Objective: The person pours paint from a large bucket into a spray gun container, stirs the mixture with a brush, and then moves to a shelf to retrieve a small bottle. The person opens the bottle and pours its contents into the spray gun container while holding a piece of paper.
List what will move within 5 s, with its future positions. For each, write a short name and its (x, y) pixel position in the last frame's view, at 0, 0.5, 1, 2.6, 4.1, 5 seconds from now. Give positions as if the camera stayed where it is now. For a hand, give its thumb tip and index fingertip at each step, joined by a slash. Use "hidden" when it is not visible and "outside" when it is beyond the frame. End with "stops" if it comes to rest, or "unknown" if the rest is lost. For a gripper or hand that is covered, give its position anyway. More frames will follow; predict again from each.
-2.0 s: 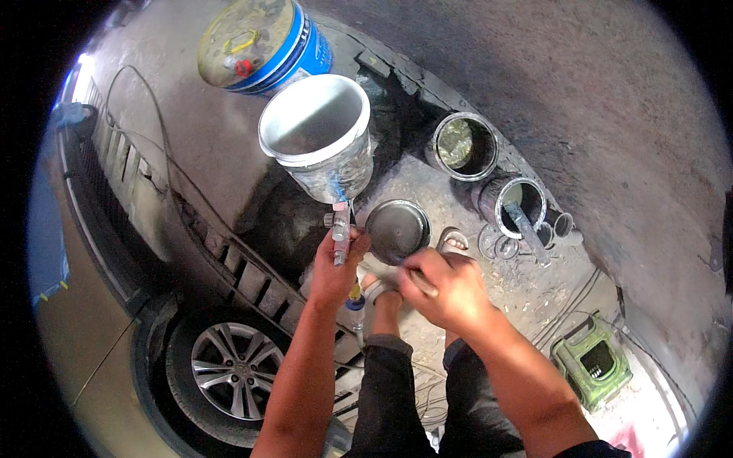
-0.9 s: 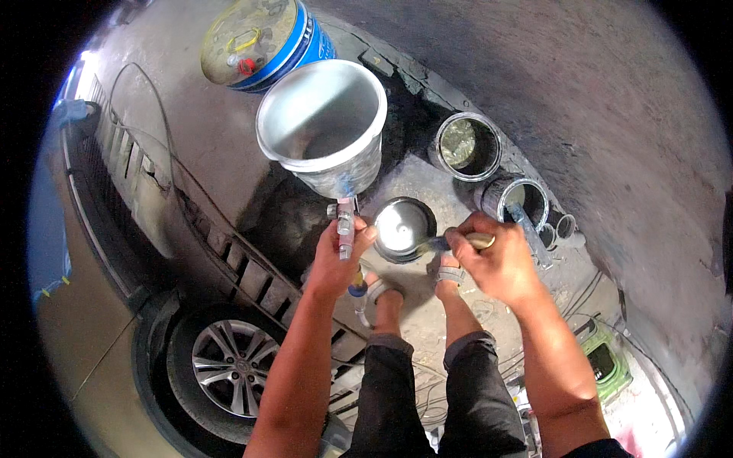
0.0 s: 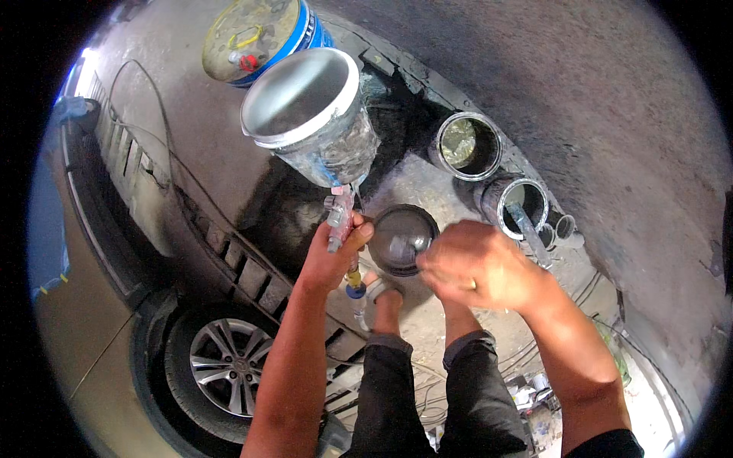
spray gun with paint cup: (326, 158) (329, 165) (306, 167) (249, 191) (309, 211) (277, 211)
round paint cup lid: (403, 239) (399, 232) (392, 223) (349, 221) (549, 226) (541, 230)
wooden-handled paintbrush: (433, 263) (446, 235) (440, 222) (425, 222) (569, 208) (573, 209)
left hand: (369, 229)/(361, 228) (369, 233)/(360, 232) (357, 228)/(349, 230) (316, 231)/(318, 236) (353, 251)/(340, 243) (311, 247)/(303, 248)
right hand: (436, 278)/(429, 262) (438, 237)/(454, 235) (431, 222)/(442, 222) (425, 210)/(422, 201) (542, 236)/(554, 218) (547, 244)/(558, 224)

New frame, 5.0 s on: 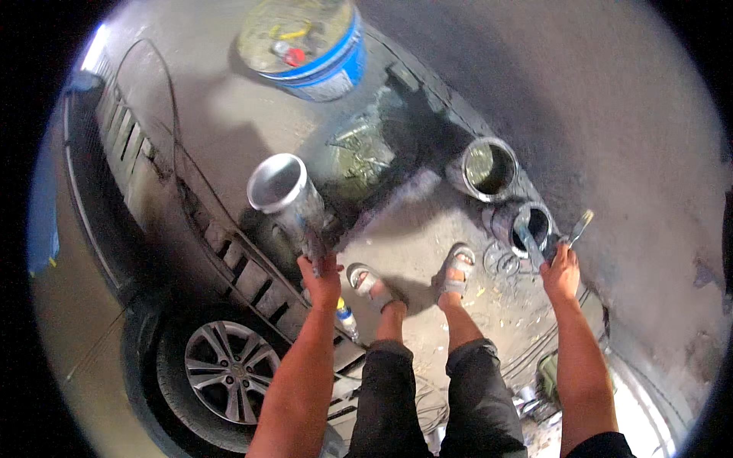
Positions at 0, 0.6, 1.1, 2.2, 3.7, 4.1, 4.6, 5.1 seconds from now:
spray gun with paint cup: (298, 213) (251, 267) (220, 283) (167, 278) (142, 269) (152, 271) (150, 276) (170, 288)
round paint cup lid: (552, 250) (342, 41) (322, 36) stops
wooden-handled paintbrush: (576, 232) (402, 29) (393, 29) (247, 191) (203, 186) (199, 163) (211, 182) (276, 176)
left hand: (332, 253)/(321, 254) (292, 282)/(290, 281) (267, 278)/(269, 278) (235, 284)/(228, 274) (205, 287)/(209, 261) (219, 284)/(214, 281) (222, 292)/(213, 290) (239, 296)/(239, 285)
right hand: (552, 262)/(563, 245) (368, 48)/(384, 37) (377, 44)/(390, 36) (263, 187)/(266, 188) (209, 147)/(222, 159) (197, 139)/(216, 150) (217, 168)/(227, 175) (293, 158)/(296, 166)

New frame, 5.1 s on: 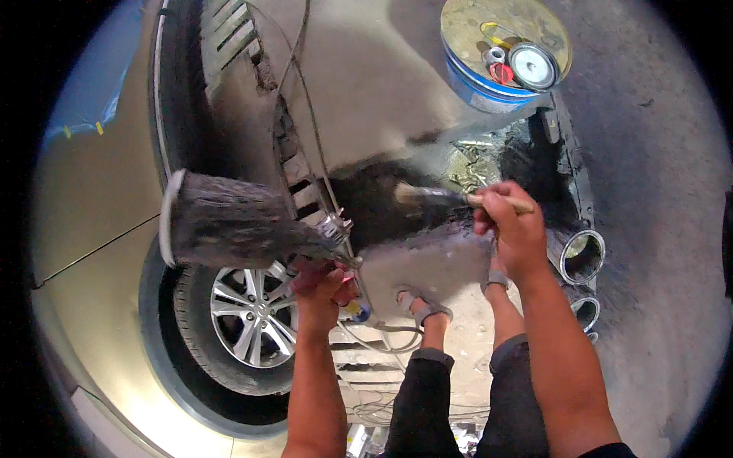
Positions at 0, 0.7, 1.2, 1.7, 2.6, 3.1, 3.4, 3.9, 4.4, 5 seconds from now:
spray gun with paint cup: (254, 231) (377, 233) (391, 261) (414, 284) (456, 280) (414, 251) (425, 263) (484, 263) (555, 306) (536, 296)
wooden-handled paintbrush: (458, 199) (504, 266) (505, 270) (507, 272) (555, 228) (561, 94) (567, 117) (543, 333) (506, 381) (515, 375)
left hand: (336, 274)/(336, 260) (402, 281)/(395, 276) (403, 295)/(396, 290) (412, 311)/(408, 305) (444, 307)/(440, 288) (426, 290)/(420, 284) (423, 300)/(421, 296) (448, 307)/(451, 300) (511, 329)/(518, 311) (492, 324)/(492, 315)
right hand: (488, 197)/(480, 201) (522, 264)/(517, 267) (523, 269)/(519, 271) (525, 269)/(520, 273) (555, 230)/(555, 223) (553, 96)/(561, 97) (566, 137)/(569, 134) (525, 347)/(526, 342) (495, 386)/(500, 379) (498, 385)/(503, 379)

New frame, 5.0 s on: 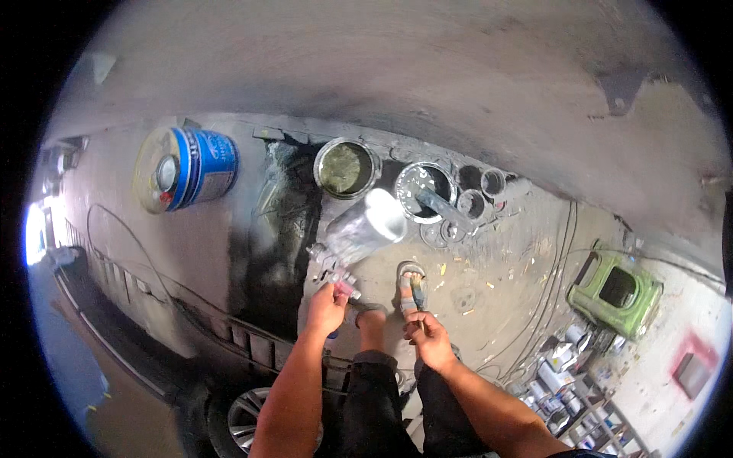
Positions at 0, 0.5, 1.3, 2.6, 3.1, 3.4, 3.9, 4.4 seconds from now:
spray gun with paint cup: (355, 237) (249, 327) (198, 337) (195, 337) (217, 338) (219, 335) (233, 315) (258, 286)
round paint cup lid: (167, 173) (167, 173) (170, 173) (208, 309) (224, 313) (225, 313) (231, 304) (262, 306)
wooden-handled paintbrush: (418, 305) (310, 277) (199, 167) (154, 179) (146, 154) (143, 142) (141, 163) (149, 174)
small red cap: (166, 197) (166, 197) (166, 197) (166, 197) (171, 181) (150, 167) (155, 176) (156, 174)
left hand: (344, 296)/(339, 290) (283, 344)/(282, 338) (225, 329)/(230, 328) (221, 329)/(223, 330) (238, 331)/(242, 333) (241, 329)/(243, 332) (246, 321)/(248, 320) (277, 316)/(278, 315)
right hand: (411, 329)/(409, 320) (312, 294)/(321, 298) (189, 163)/(194, 157) (163, 195)/(168, 176) (169, 169)/(177, 159) (150, 149)/(153, 154) (151, 168)/(154, 168) (159, 175)/(161, 170)

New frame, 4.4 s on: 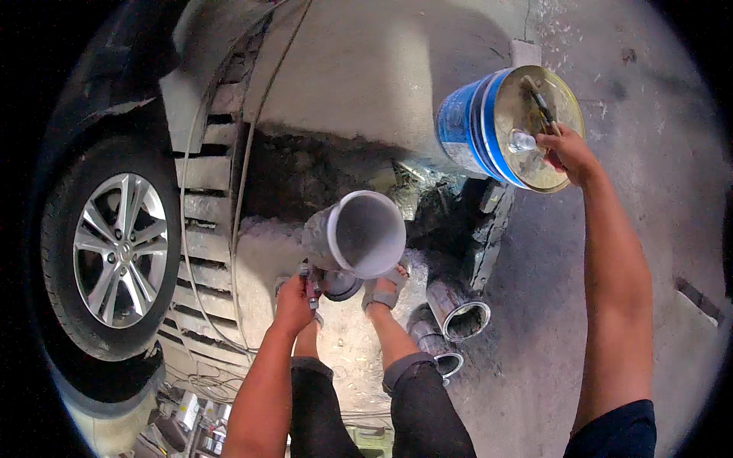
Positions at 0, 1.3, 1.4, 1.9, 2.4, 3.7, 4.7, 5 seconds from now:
spray gun with paint cup: (344, 240) (326, 246) (324, 245) (343, 228) (371, 223) (317, 249) (312, 253) (308, 254)
round paint cup lid: (340, 284) (305, 286) (304, 286) (316, 274) (344, 272) (335, 304) (326, 311) (327, 310)
wooden-handled paintbrush: (546, 114) (343, 210) (345, 212) (417, 150) hidden (573, 123) (524, 134) (512, 130)
large blue drum with yellow top: (510, 127) (421, 183) (417, 184) (435, 167) (504, 140) (510, 136) stops
small red cap: (554, 160) hidden hidden hidden hidden (536, 141) (531, 148) (527, 147)
left hand: (318, 285)/(315, 279) (297, 289)/(297, 285) (298, 291)/(298, 286) (304, 278)/(305, 272) (324, 272)/(325, 260) (305, 294)/(307, 285) (301, 299)/(301, 287) (302, 298)/(300, 287)
right hand: (539, 136)/(542, 138) (360, 243)/(357, 224) (359, 247)/(358, 230) (423, 201)/(419, 197) (549, 155)/(549, 151) (549, 129)/(546, 129) (539, 155)/(538, 136) (532, 147)/(534, 137)

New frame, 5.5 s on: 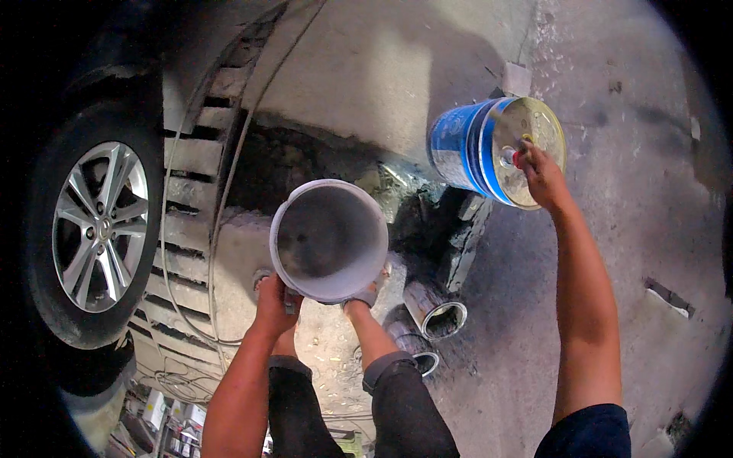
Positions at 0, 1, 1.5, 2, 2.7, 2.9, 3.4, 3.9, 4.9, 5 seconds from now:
spray gun with paint cup: (321, 248) (326, 240) (312, 238) (307, 240) (304, 252) (306, 251) (318, 234) (319, 250) (296, 223) (293, 220)
round paint cup lid: (323, 291) (312, 282) (287, 278) (290, 285) (291, 288) (289, 285) (299, 277) (299, 291) (280, 267) (284, 276)
wooden-handled paintbrush: (528, 147) (528, 137) (410, 233) (449, 233) (386, 259) (369, 266) (416, 238) (411, 238) (416, 296) (463, 274)
left hand: (299, 292)/(296, 274) (288, 280)/(288, 273) (275, 284)/(271, 278) (271, 286)/(270, 275) (271, 288)/(273, 276) (271, 284)/(271, 275) (276, 275)/(278, 267) (275, 286)/(279, 273) (260, 269)/(256, 256) (263, 270)/(260, 259)
right hand: (524, 161)/(525, 149) (525, 155)/(525, 151) (443, 261)/(438, 237) (474, 266)/(475, 246) (385, 268)/(375, 257) (384, 257)/(377, 262) (449, 262)/(444, 248) (437, 270)/(429, 253) (456, 316)/(453, 299) (499, 310)/(483, 293)

